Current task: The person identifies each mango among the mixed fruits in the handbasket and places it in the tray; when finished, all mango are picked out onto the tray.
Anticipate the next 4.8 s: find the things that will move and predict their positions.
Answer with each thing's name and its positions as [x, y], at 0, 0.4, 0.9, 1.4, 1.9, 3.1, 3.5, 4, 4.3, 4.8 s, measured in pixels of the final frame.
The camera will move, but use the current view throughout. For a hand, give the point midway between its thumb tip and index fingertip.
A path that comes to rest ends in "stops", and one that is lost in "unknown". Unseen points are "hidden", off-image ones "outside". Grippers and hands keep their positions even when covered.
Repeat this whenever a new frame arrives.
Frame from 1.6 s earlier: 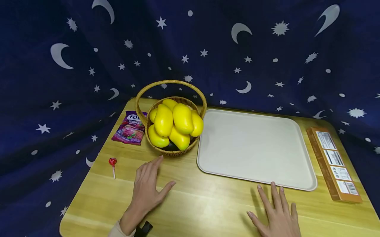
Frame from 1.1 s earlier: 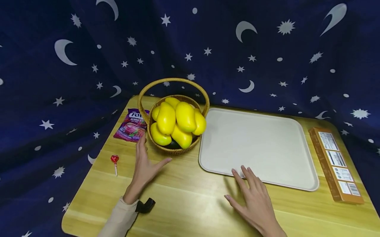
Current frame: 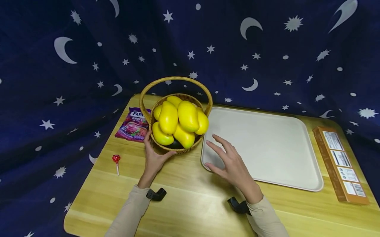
yellow mango: [188, 116] [188, 116] [188, 116] [189, 116] [196, 119] [225, 125] stops
right hand: [211, 155] [196, 131] [189, 122] [189, 122] [197, 126] [227, 130] [225, 126] stops

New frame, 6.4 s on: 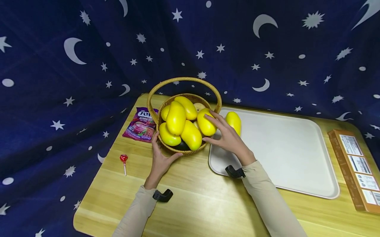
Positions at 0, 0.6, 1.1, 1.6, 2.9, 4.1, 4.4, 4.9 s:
yellow mango: [207, 122] [207, 126] [207, 127] [209, 129] [249, 127] [254, 128] stops
right hand: [208, 128] [210, 131] [209, 133] [212, 135] [253, 132] [256, 131] stops

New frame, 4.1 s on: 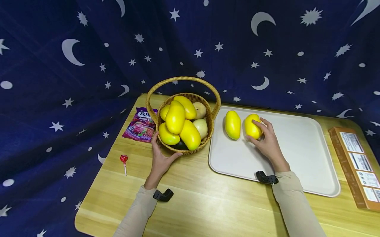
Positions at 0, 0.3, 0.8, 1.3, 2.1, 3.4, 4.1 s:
yellow mango: [190, 135] [190, 135] [190, 135] [190, 135] [190, 135] [196, 135] [206, 136]
right hand: [256, 129] [256, 129] [257, 130] [243, 135] [199, 138] [196, 142] [208, 144]

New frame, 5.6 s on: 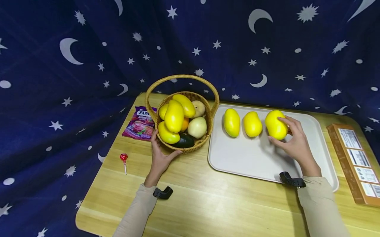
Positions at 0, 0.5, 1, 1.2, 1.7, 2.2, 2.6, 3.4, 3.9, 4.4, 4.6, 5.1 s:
right hand: [280, 129] [281, 128] [281, 128] [282, 128] [283, 128] [284, 127] [274, 127] [231, 132] [195, 129] [175, 123] stops

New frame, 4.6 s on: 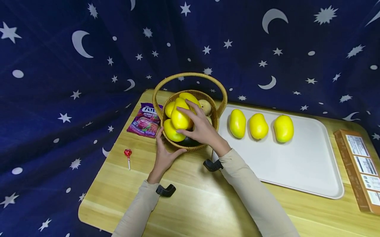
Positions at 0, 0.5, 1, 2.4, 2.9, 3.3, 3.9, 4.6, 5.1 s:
yellow mango: [181, 114] [181, 114] [187, 118] [219, 135] [230, 147] [231, 151] [230, 150] [228, 150] [227, 147]
right hand: [180, 120] [181, 120] [188, 125] [219, 145] [231, 155] [233, 160] [231, 158] [232, 157] [223, 148]

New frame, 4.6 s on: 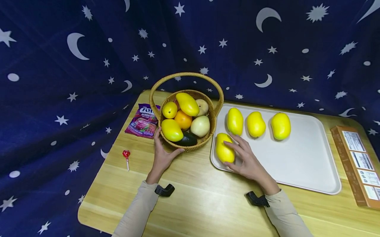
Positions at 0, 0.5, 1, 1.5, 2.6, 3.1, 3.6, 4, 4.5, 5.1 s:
yellow mango: [172, 130] [172, 130] [172, 130] [172, 130] [172, 130] [172, 130] [181, 131] [186, 131] [195, 132] [211, 138]
right hand: [230, 156] [220, 147] [202, 139] [198, 135] [172, 130] [172, 132] [180, 133] [187, 135] [196, 137] [213, 145]

